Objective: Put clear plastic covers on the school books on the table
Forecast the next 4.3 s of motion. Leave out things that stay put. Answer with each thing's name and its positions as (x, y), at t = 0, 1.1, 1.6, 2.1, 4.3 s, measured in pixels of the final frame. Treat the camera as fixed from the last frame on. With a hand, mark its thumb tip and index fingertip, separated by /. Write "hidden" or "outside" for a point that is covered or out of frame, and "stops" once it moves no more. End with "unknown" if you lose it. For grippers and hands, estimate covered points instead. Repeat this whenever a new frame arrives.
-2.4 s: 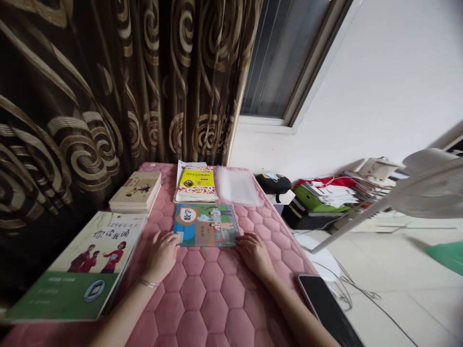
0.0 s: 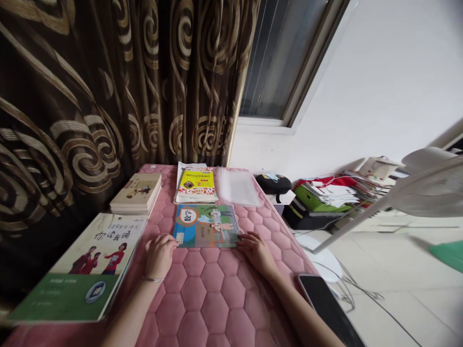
blue math textbook in clear plastic cover: (207, 226) (204, 239) (203, 251) (204, 239) (208, 234)
left hand: (172, 246)/(179, 248) (193, 256)/(200, 256) (176, 241)/(184, 231) (191, 230)/(196, 223) unknown
right hand: (239, 245)/(235, 244) (216, 221)/(221, 217) (225, 249)/(231, 237) (225, 236)/(223, 229) (223, 225)/(225, 232)

